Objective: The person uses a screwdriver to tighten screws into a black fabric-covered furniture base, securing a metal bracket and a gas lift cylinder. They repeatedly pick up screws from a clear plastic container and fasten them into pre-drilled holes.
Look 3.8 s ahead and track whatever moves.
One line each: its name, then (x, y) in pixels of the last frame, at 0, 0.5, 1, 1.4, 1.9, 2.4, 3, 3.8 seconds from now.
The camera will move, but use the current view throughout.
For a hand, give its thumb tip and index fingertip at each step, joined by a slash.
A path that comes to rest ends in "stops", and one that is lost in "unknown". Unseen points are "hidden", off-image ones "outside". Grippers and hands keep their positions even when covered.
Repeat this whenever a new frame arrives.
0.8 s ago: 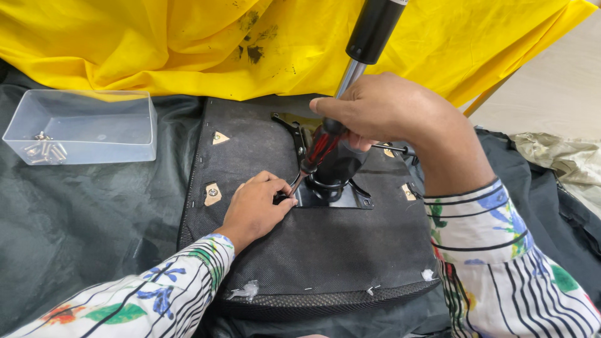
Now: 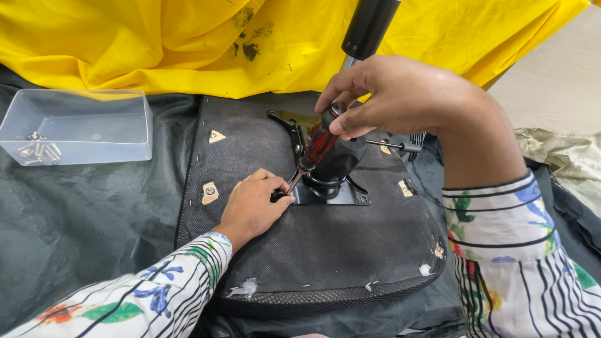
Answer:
left hand: (291, 200)/(286, 195) (291, 201)/(286, 196) (290, 200)/(286, 195) (290, 199)/(286, 194) (290, 200)/(286, 194) (292, 207)/(285, 185) (291, 205)/(283, 174) (290, 202)/(285, 194)
right hand: (317, 124)/(313, 108) (327, 130)/(315, 98) (320, 126)/(326, 108) (321, 101)/(352, 114) (328, 115)/(347, 115) (335, 121)/(332, 111) (330, 121)/(342, 114) (317, 109)/(344, 125)

